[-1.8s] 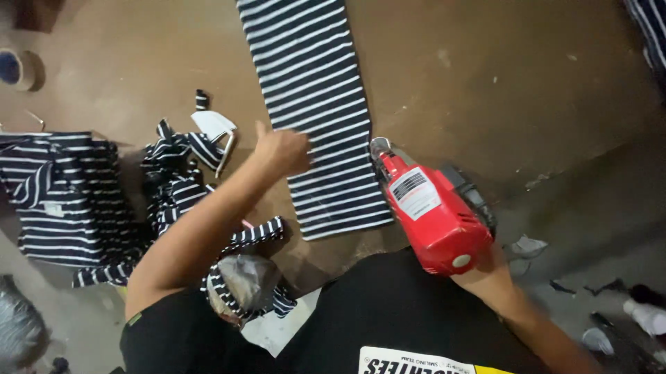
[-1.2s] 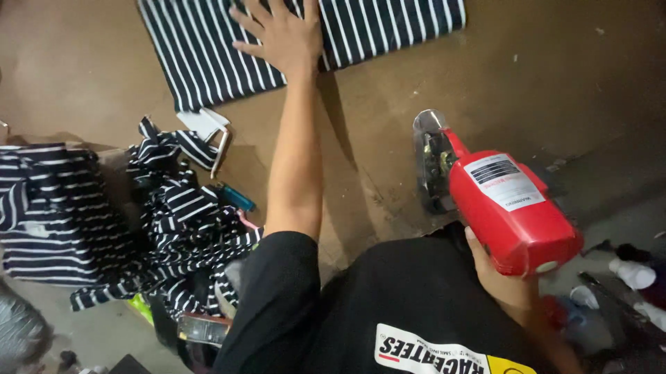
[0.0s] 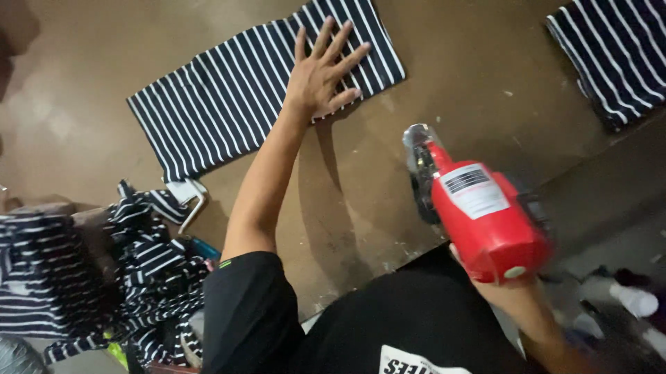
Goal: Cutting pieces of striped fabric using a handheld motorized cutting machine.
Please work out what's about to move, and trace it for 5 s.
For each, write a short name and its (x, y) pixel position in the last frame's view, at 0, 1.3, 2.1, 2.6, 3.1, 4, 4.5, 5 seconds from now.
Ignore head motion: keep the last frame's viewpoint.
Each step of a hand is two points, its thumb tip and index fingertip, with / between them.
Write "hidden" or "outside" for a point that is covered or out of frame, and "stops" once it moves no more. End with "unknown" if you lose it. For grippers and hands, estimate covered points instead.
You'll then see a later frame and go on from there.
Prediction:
red fabric cutting machine: (481, 216) (521, 170) (493, 130) (488, 112) (488, 105) (479, 76) (467, 66) (485, 36)
folded striped fabric panel: (265, 91) (315, 130) (304, 139) (308, 141) (307, 153) (299, 157) stops
left hand: (363, 89)/(366, 43) (301, 157)/(253, 145) (372, 108)/(374, 106) (377, 103)/(376, 99) (381, 88)/(352, 58) (385, 89)/(361, 59) (375, 87)/(363, 57) (378, 88)/(366, 58)
right hand: (459, 250)/(473, 219) (491, 203)/(515, 179) (475, 162)/(485, 136) (465, 147)/(474, 124) (466, 148)/(472, 133) (450, 131)/(464, 115) (434, 119)/(450, 107) (462, 96)/(472, 72)

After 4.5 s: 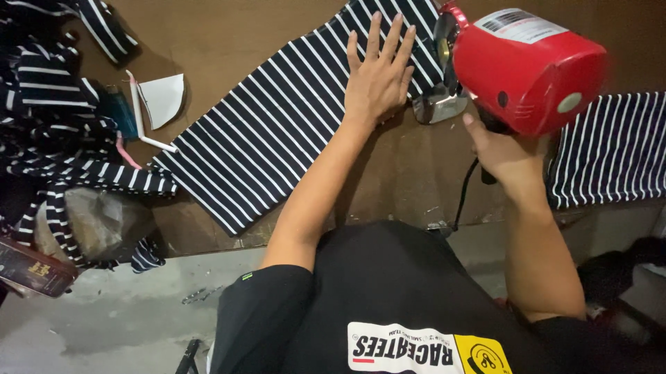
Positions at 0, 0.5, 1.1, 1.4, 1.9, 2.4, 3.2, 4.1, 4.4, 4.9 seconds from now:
red fabric cutting machine: (520, 71) (539, 47) (558, 36) (553, 32) (538, 0) outside outside (525, 146) (504, 129) (502, 107)
folded striped fabric panel: (302, 114) (302, 112) (301, 108) (302, 109) (292, 107) (294, 110) (293, 118) (318, 129) (322, 131) (325, 129)
left hand: (409, 64)/(411, 25) (411, 66)/(412, 27) (423, 86)/(425, 52) (421, 91)/(433, 64) (443, 92)/(465, 60) (447, 74)/(474, 42) (360, 91)/(349, 38) (355, 80)/(323, 39) (376, 90)/(356, 57) (394, 95)/(391, 92)
right hand: (467, 116)/(483, 109) (494, 102)/(510, 80) (514, 93)/(529, 84) (511, 89)/(527, 81) (490, 61)/(504, 49) (475, 39)/(489, 26) (479, 6)/(477, 1) (500, 192)/(504, 184) (482, 186)/(494, 167) (483, 166)/(496, 151)

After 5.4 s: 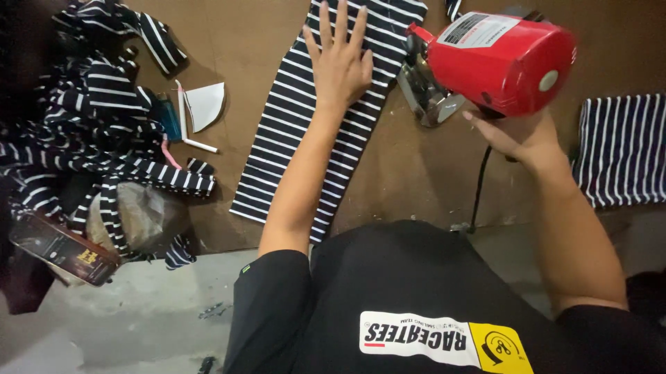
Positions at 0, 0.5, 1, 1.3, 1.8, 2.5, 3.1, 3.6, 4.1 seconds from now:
red fabric cutting machine: (493, 64) (487, 41) (480, 23) (483, 18) outside outside outside stops
folded striped fabric panel: (321, 116) (315, 112) (317, 110) (320, 101) (334, 93) (334, 97) (319, 85) (341, 81) (328, 103)
striped fabric offcuts: (454, 8) (454, 8) (454, 8) (454, 8) (454, 8) (454, 8) (454, 8) (611, 23) (567, 154)
left hand: (370, 51)/(364, 13) (377, 48)/(360, 4) (376, 45)/(363, 1) (368, 42)/(363, 1) (372, 32)/outside (367, 34)/outside (320, 3)/outside (319, 83)/(312, 57) (363, 143)/(326, 124)
right hand: (470, 120)/(481, 114) (451, 101)/(463, 88) (431, 79)/(441, 69) (427, 75)/(436, 76) (422, 47)/(428, 58) outside/(429, 12) (508, 79)/(522, 65) (464, 51)/(481, 33) (544, 139)/(554, 136)

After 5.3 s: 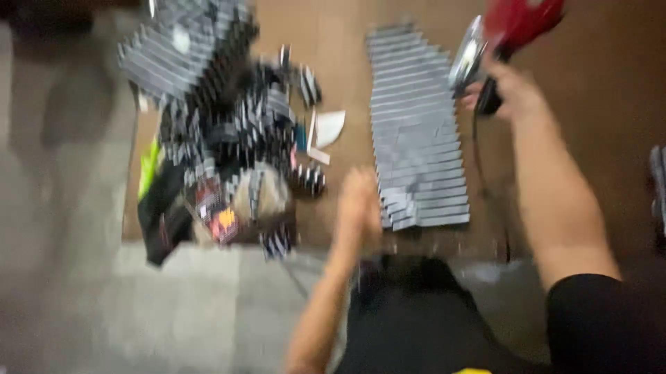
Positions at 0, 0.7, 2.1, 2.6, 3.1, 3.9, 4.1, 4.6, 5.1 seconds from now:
red fabric cutting machine: (510, 31) (652, 257) outside (591, 253) (550, 250) (581, 245) (593, 260) (575, 207) (576, 193)
folded striped fabric panel: (660, 197) (660, 197) (429, 136) (388, 167) (394, 178) (421, 182) (413, 179) (423, 171) (432, 170)
left hand: (365, 193)/(361, 173) (375, 231)/(386, 227) (420, 168)/(400, 139) (419, 157)/(394, 137) (410, 166)/(400, 158) (462, 202)/(458, 196) (452, 199)/(452, 195) (460, 189)/(462, 186) (473, 186)/(476, 175)
right hand: (490, 64)/(504, 70) (549, 247)/(562, 234) outside/(662, 367) (575, 300)/(572, 287) (546, 283)/(545, 254) (584, 277)/(581, 259) (593, 284)/(590, 267) (562, 247)/(560, 225) (560, 233)/(562, 219)

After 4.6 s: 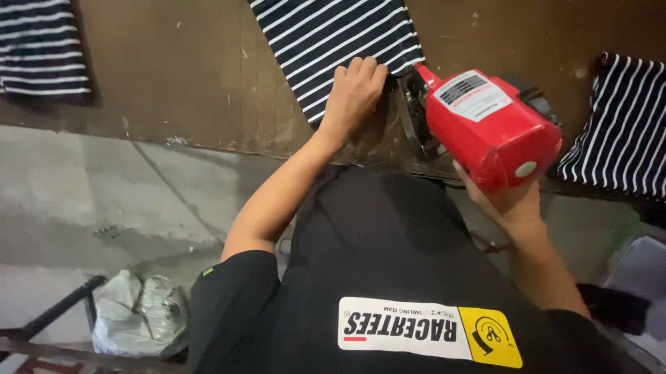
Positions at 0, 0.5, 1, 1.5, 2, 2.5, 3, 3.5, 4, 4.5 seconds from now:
red fabric cutting machine: (487, 127) (497, 108) (490, 73) (481, 0) outside outside outside outside outside outside
folded striped fabric panel: (333, 44) (345, 40) (344, 29) (345, 21) (345, 10) outside outside outside outside outside
left hand: (372, 78)/(375, 74) (386, 77)/(394, 61) (391, 76)/(396, 62) (395, 73)/(402, 60) (400, 72)/(406, 59) (402, 69)/(409, 56) (405, 66)/(412, 52) (408, 65)/(415, 54) (396, 61)/(388, 34) (378, 44)/outside
right hand: (458, 169)/(466, 143) (463, 153)/(472, 135) (454, 127)/(470, 102) (446, 72)/(460, 54) (440, 9)/outside outside outside outside outside outside

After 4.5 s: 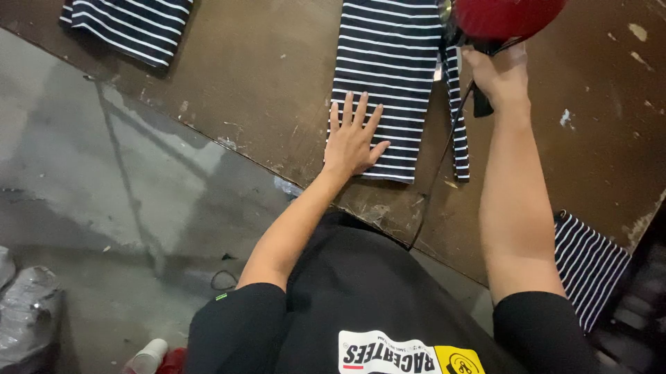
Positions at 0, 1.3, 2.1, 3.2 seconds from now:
red fabric cutting machine: (502, 19) outside outside (371, 39)
folded striped fabric panel: (385, 85) (389, 64) (391, 67) (282, 107)
left hand: (387, 143)/(380, 103) (392, 143)/(384, 106) (392, 147)/(384, 109) (221, 175)/(210, 163)
right hand: (467, 52)/(483, 33) outside/(469, 12) outside (304, 228)/(309, 202)

